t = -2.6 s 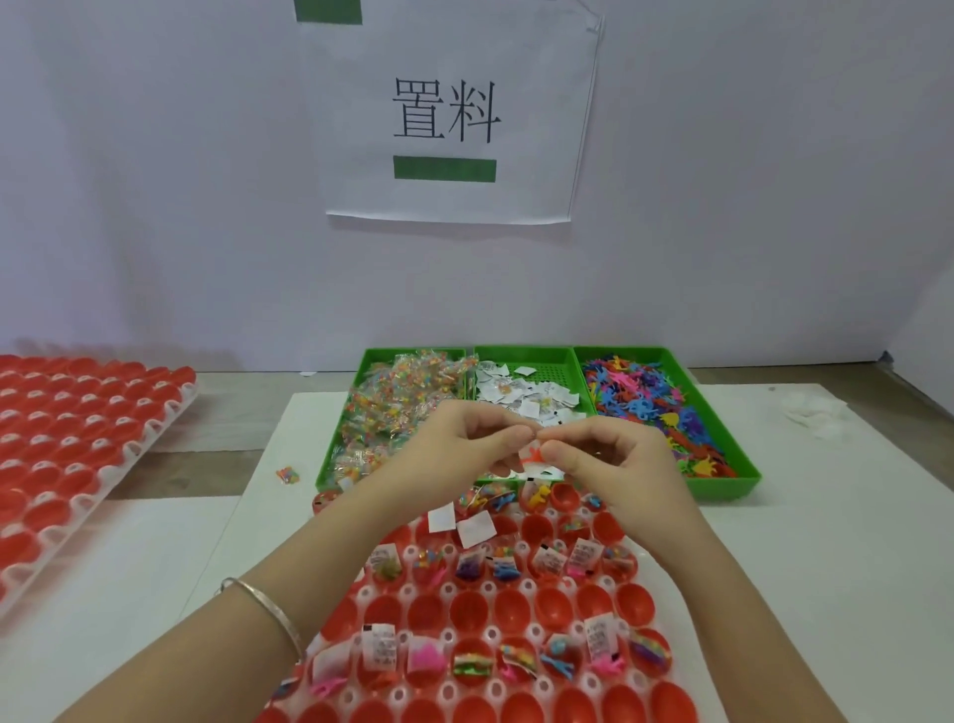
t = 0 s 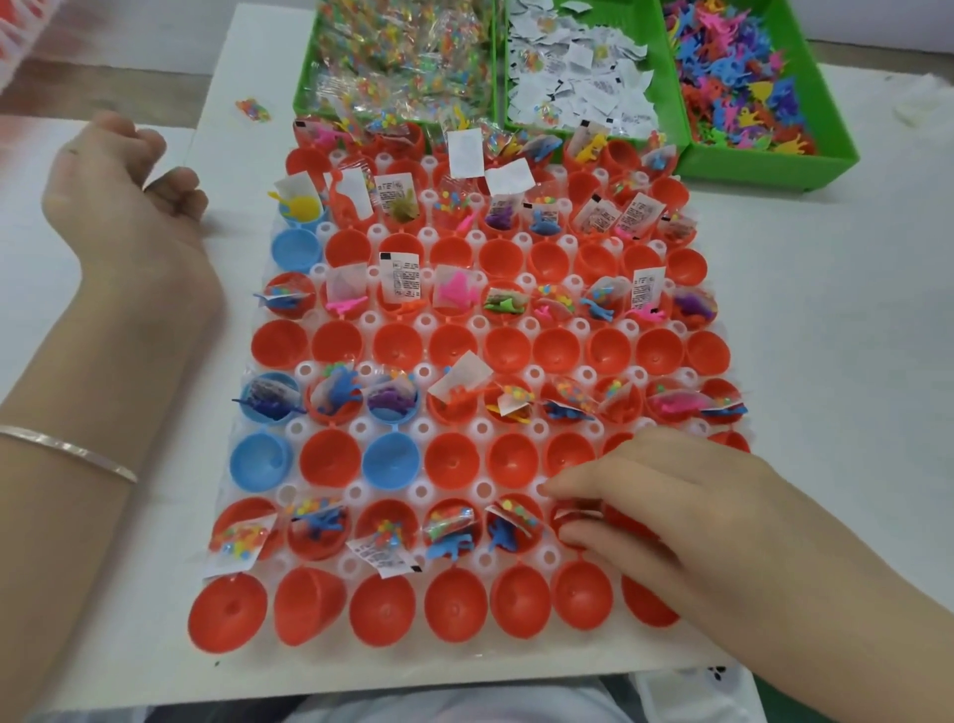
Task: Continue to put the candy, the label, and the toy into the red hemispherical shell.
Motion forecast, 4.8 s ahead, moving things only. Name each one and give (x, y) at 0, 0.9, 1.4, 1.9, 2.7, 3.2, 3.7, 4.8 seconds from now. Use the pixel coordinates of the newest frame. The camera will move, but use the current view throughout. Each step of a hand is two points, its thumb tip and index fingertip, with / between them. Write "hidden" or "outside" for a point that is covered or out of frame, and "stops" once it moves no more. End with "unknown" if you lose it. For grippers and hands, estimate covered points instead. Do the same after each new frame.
left hand: (142, 157)/(129, 136) outside outside (605, 89)/(590, 92) (660, 10)/outside (687, 55)/(730, 8) outside outside/(416, 19)
right hand: (562, 527)/(555, 502) (881, 50)/(878, 44) (703, 123)/(709, 118) (726, 127)/(720, 145) outside outside outside outside

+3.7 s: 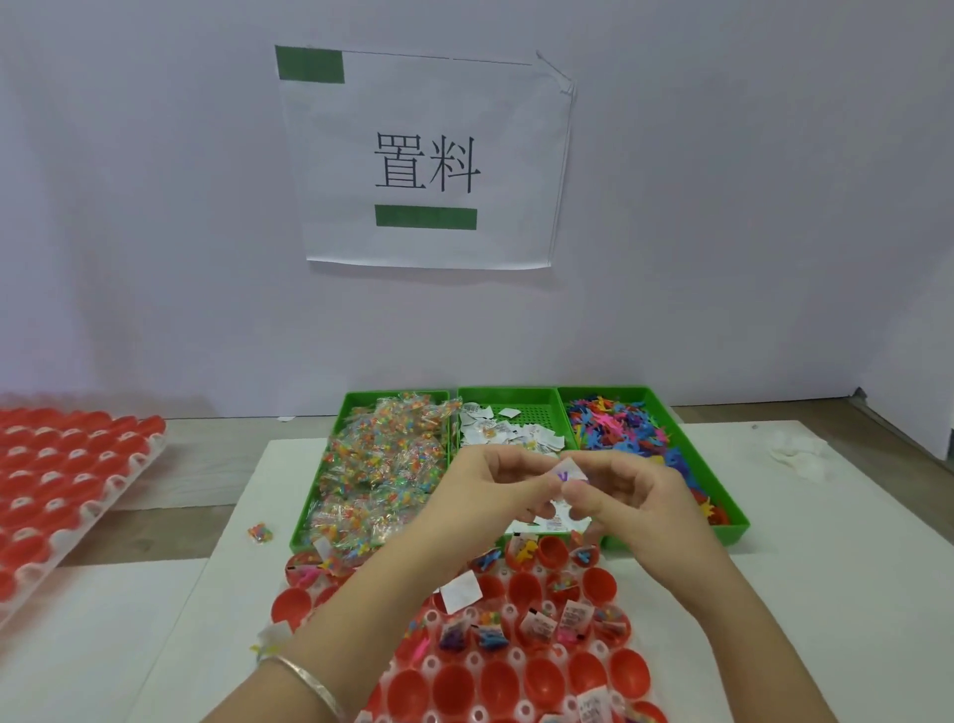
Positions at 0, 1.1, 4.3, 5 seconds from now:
purple toy with label and candy: (566, 474) (559, 468) outside hidden
left hand: (565, 477)/(569, 471) (388, 450)/(388, 467) (280, 576)/(289, 551) (276, 605)/(287, 575)
right hand: (569, 484)/(557, 455) (571, 465)/(566, 455) outside (616, 517)/(614, 491)

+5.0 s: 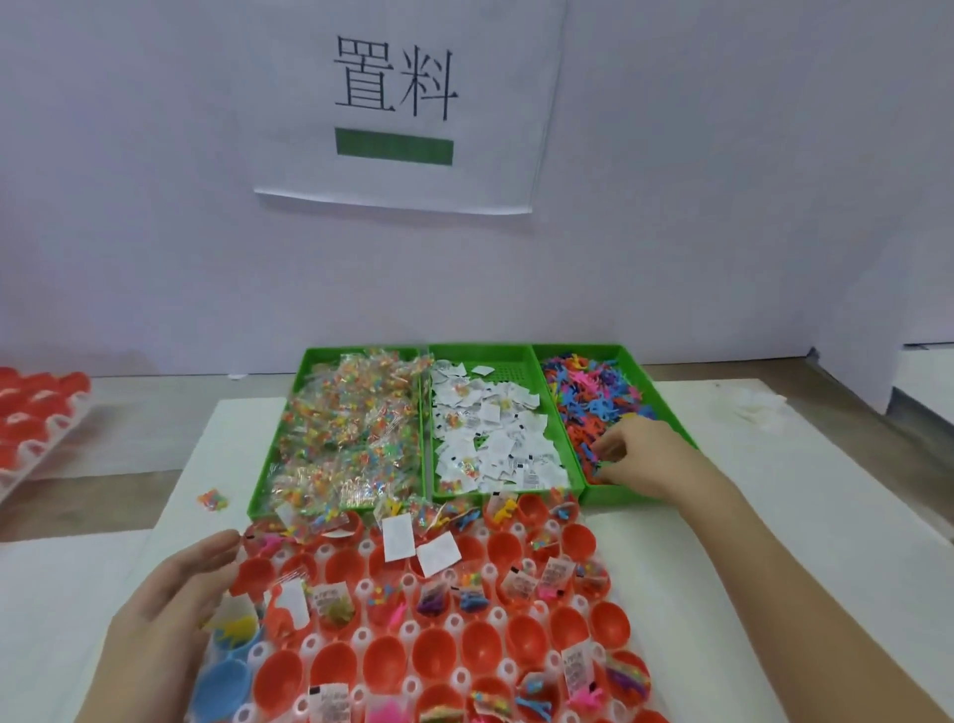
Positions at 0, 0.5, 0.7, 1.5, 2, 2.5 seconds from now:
blue toy with label and candy: hidden hidden hidden (572, 410) (562, 439) (557, 439)
left hand: (235, 576)/(246, 544) (475, 422)/(482, 398) (520, 443)/(488, 433) (534, 407)/(525, 423) (567, 437)/(561, 457) (460, 440)/(464, 418)
right hand: (592, 474)/(590, 448) (599, 459)/(611, 441) (611, 453)/(617, 463) (579, 417)/(584, 400) (569, 439)/(576, 425) (558, 444)/(562, 432)

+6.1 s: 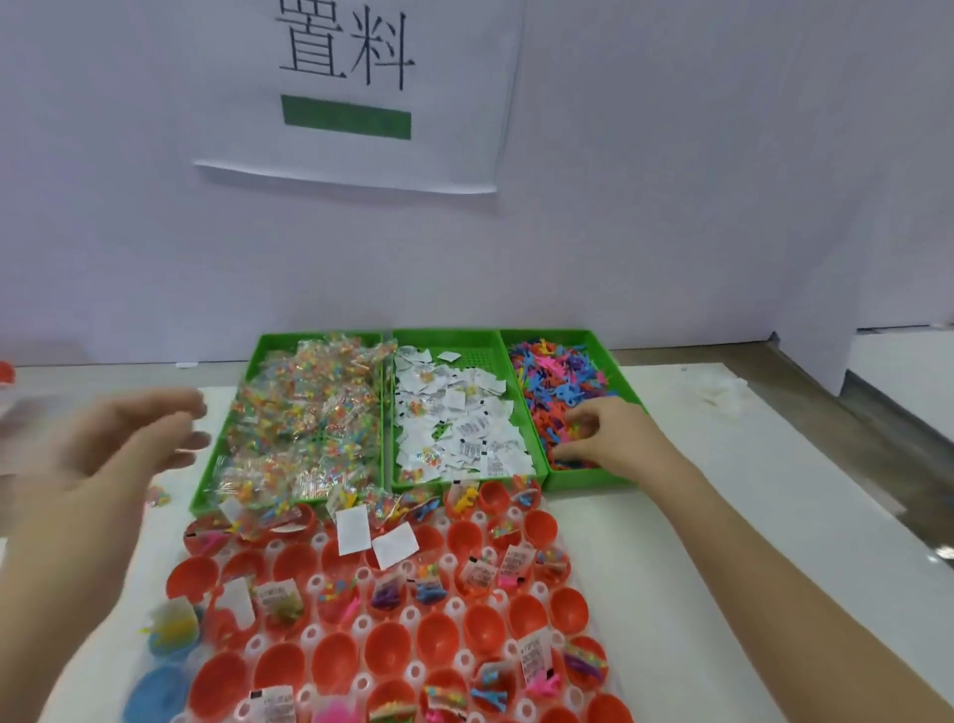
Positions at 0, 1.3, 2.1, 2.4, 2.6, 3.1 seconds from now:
pink toy with label and candy: hidden (534, 405) (509, 424) (510, 426) (504, 427) (524, 413)
left hand: (183, 408)/(206, 378) (525, 427)/(508, 426) (519, 443)/(509, 443) (518, 444)/(524, 448) (513, 450)/(519, 438) (322, 474)/(307, 478)
right hand: (547, 455)/(561, 420) (541, 409)/(535, 399) (518, 424)/(514, 407) (512, 425)/(515, 394) (508, 429)/(505, 424) (532, 410)/(521, 410)

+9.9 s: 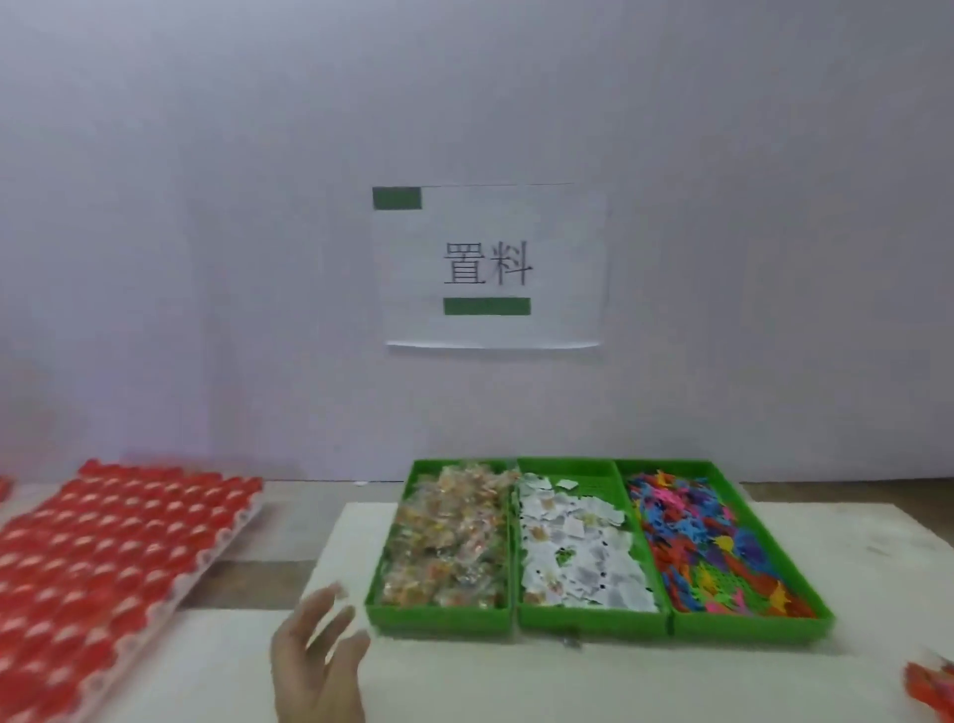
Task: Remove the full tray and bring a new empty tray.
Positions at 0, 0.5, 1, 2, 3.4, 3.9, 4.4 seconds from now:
tray of empty red shells: (97, 566) hidden hidden (56, 598) (85, 629) (109, 624) (110, 624)

